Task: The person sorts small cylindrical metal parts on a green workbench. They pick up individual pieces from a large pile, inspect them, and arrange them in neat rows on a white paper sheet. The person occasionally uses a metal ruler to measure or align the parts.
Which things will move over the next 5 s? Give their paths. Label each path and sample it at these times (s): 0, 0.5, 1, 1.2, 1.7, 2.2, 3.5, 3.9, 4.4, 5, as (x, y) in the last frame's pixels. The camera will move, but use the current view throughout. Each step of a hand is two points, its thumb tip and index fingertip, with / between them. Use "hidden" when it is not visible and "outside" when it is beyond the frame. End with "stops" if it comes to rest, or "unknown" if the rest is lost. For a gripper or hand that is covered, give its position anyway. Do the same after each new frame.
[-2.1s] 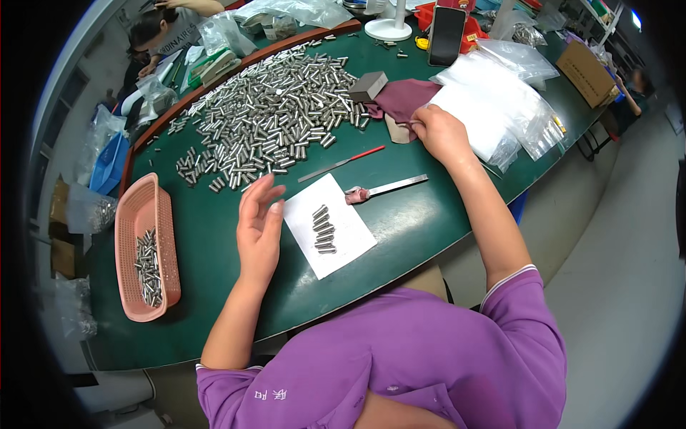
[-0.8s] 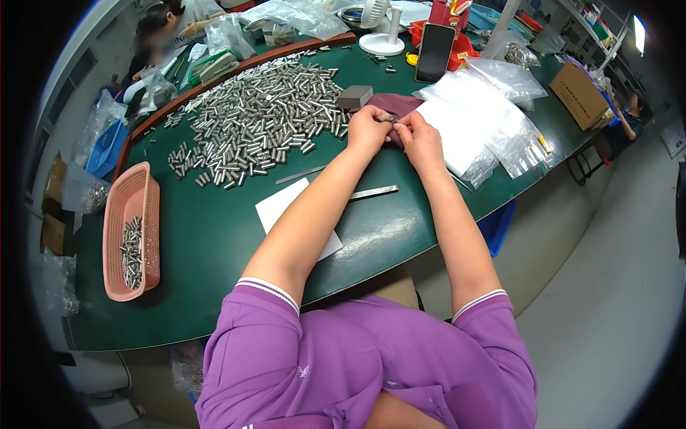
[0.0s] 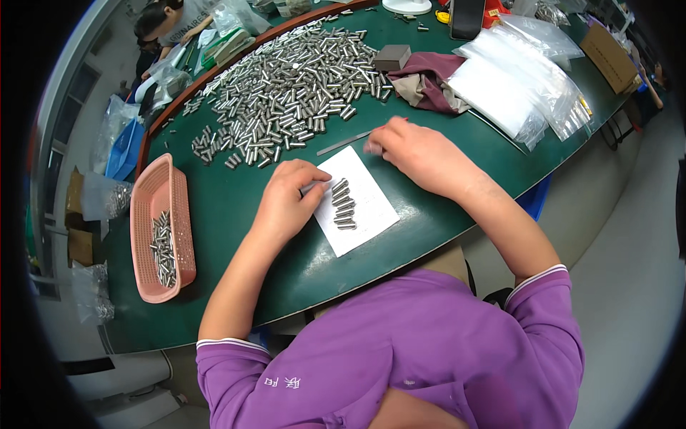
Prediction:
flat metal tool with cloth-wrapped end: (374, 148) (320, 128) (350, 141) (347, 167) hidden hidden hidden hidden hidden hidden
left hand: (320, 188)/(324, 179) (332, 187)/(332, 181) (332, 192)/(331, 185) (333, 192)/(332, 186) (334, 192)/(332, 189) (334, 195)/(334, 182) (337, 203)/(339, 182) (338, 203)/(339, 183) (335, 208)/(335, 182) (335, 201)/(334, 184)
right hand: (387, 155)/(377, 141) (317, 140)/(312, 104) (341, 112)/(324, 133) (345, 102)/(330, 142) (356, 97)/(359, 151) (347, 108)/(343, 149) (364, 100)/(361, 150) (353, 107)/(351, 151) (359, 102)/(356, 152) (363, 106)/(355, 155)

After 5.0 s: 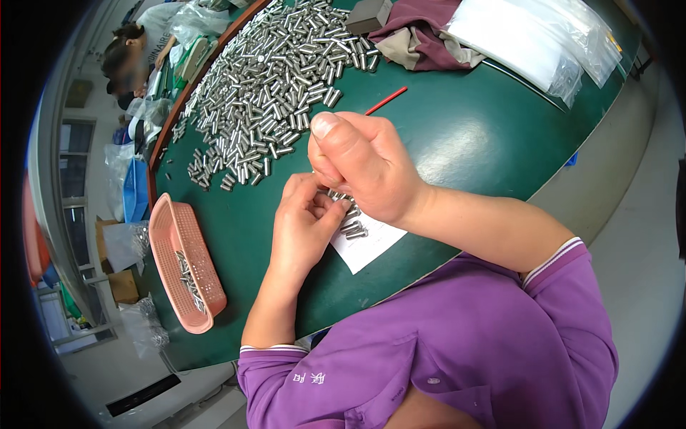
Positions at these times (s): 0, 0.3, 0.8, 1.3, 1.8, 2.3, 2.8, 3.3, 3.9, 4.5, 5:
flat metal tool with cloth-wrapped end: hidden hidden hidden hidden hidden (362, 220) hidden hidden hidden hidden (351, 241)
left hand: (342, 204)/(337, 184) (345, 204)/(338, 182) (346, 205)/(337, 175) (349, 204)/(339, 176) (350, 207)/(339, 177) (341, 217)/(334, 206) (349, 221)/(346, 218) (351, 221)/(347, 219) (350, 221)/(346, 216) (359, 232)/(347, 233) (360, 232)/(348, 232)
right hand: (320, 111)/(335, 172) (300, 141)/(321, 181) (329, 122)/(340, 178) (327, 130)/(337, 181) (333, 128)/(339, 180) (346, 118)/(355, 177) (332, 141)/(349, 197) (329, 140)/(345, 191) (313, 158)/(333, 202) (336, 147)/(354, 207) (327, 151)/(342, 198)

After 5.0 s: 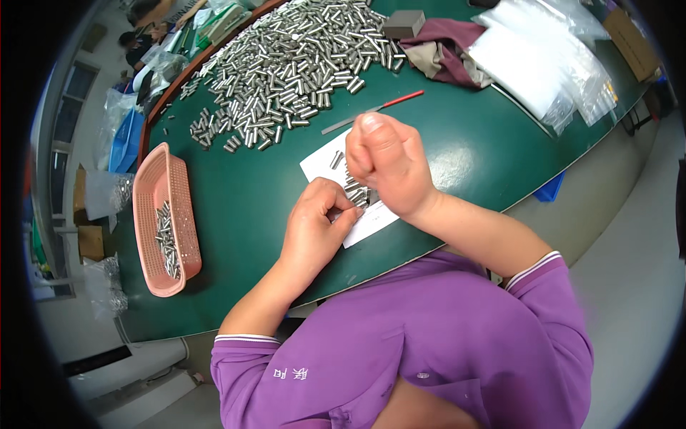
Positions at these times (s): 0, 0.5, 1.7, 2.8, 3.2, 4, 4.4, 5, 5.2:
red-handled metal file: (375, 109) (375, 109) (375, 109) (378, 118) (376, 106) (352, 136) (364, 126) (380, 113) (357, 130)
flat metal tool with cloth-wrapped end: (372, 196) hidden (443, 113) stops
small metal cylinder: (337, 160) (337, 160) (337, 160) (339, 143) (333, 139) (342, 145) (339, 141) (333, 141) (339, 141)
left hand: (357, 212)/(346, 210) (341, 199)/(327, 159) (336, 187)/(334, 150) (338, 144)/(345, 128) (337, 146)/(339, 123) (347, 153)/(346, 134) (342, 149)/(344, 131) stops
right hand: (367, 115)/(364, 163) (378, 127)/(388, 125) (382, 176)/(375, 166) (390, 116)/(389, 108) (382, 103)/(386, 99) (357, 131)/(369, 124) (368, 122)/(382, 116) (378, 111)/(392, 106) (359, 126)/(374, 119)

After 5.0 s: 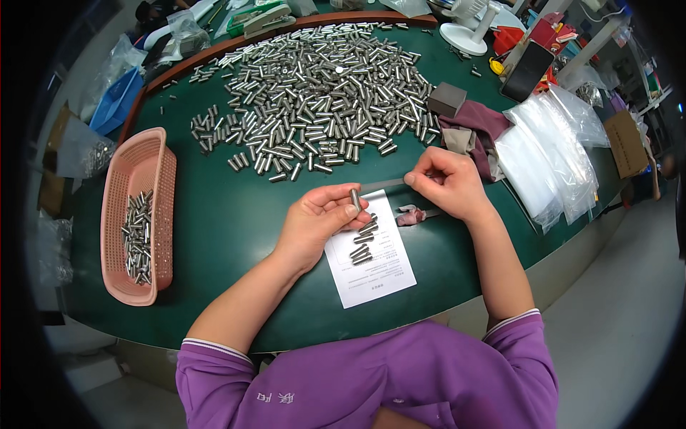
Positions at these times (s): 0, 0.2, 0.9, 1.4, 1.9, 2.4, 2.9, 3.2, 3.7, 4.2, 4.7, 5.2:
red-handled metal file: (402, 181) (377, 192) (384, 193) (369, 194) (394, 183) (407, 170) (435, 173) stops
left hand: (354, 206)/(357, 185) (359, 205)/(361, 185) (358, 210)/(360, 189) (358, 209)/(360, 189) (353, 209)/(357, 188) (350, 203)/(355, 183) (355, 206)/(355, 178) (353, 203)/(348, 171) (340, 210)/(335, 163) (343, 228)/(349, 171) (344, 233)/(358, 178) (349, 240)/(364, 187)
right hand: (403, 180)/(416, 179) (383, 190)/(397, 187) (390, 191)/(405, 189) (379, 193)/(394, 189) (399, 183)/(413, 181) (410, 171)/(424, 169) (379, 206)/(374, 181) (375, 209)/(370, 188) (378, 201)/(366, 188) (375, 204)/(358, 194) (394, 218)/(392, 215) (394, 230)/(395, 226)

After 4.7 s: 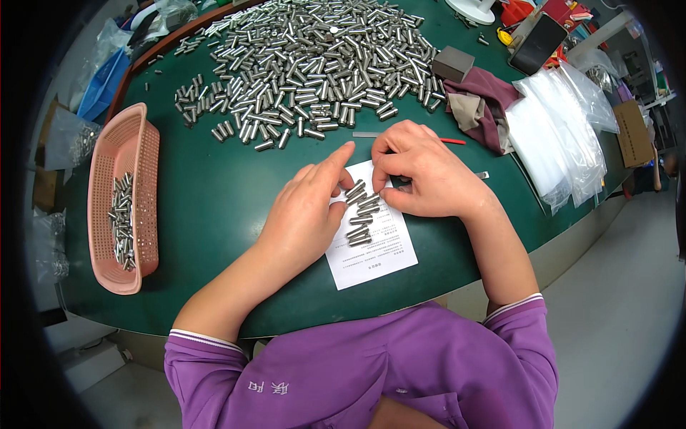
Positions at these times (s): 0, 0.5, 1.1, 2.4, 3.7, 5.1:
red-handled metal file: (444, 140) (444, 140) (444, 140) hidden (354, 167) (373, 157)
small metal cylinder: (355, 189) (355, 189) (355, 189) (347, 170) (343, 173) (341, 173)
left hand: (337, 206)/(352, 145) (342, 213)/(359, 155) (345, 211)/(354, 152) (344, 176)/(347, 156) (342, 174)/(340, 159) (338, 168)/(339, 158)
right hand: (393, 190)/(390, 186) (392, 202)/(393, 198) (385, 191)/(375, 179) (392, 150)/(397, 143) (366, 162)/(374, 158) (380, 156)/(390, 152)

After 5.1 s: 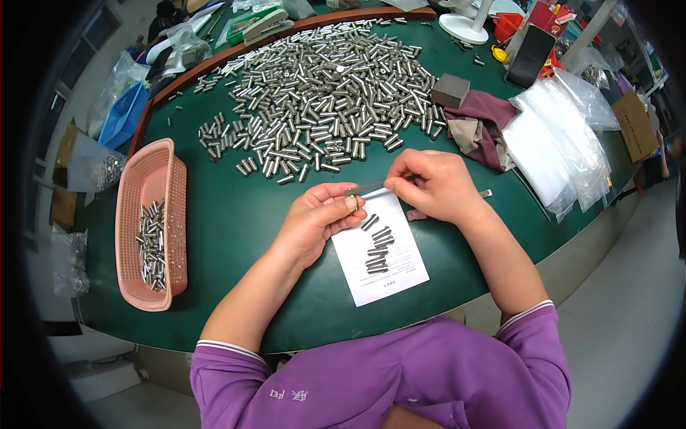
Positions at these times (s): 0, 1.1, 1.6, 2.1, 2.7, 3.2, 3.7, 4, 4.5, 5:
red-handled metal file: (382, 186) (380, 188) (376, 188) (382, 181) (371, 190) (400, 171) (401, 157) (403, 163) (395, 167) (395, 167)
small metal cylinder: (355, 202) (354, 204) (355, 202) (351, 199) (355, 203) (350, 197) (349, 196) (350, 196) (358, 208) (371, 222)
left hand: (352, 197)/(353, 188) (351, 199)/(350, 188) (352, 198)/(351, 189) (354, 202)/(356, 192) (354, 201)/(354, 189) (350, 197)/(356, 189) (347, 195)/(355, 184) (347, 194)/(357, 182) (356, 214)/(355, 201) (356, 225)/(370, 208)
right hand: (390, 184)/(398, 179) (382, 188)/(390, 184) (384, 188)/(390, 183) (390, 182)/(396, 178) (378, 190)/(385, 186) (405, 173)/(408, 164) (403, 166)/(403, 152) (410, 167)/(411, 160) (405, 164)/(402, 151) (408, 167)/(401, 154)

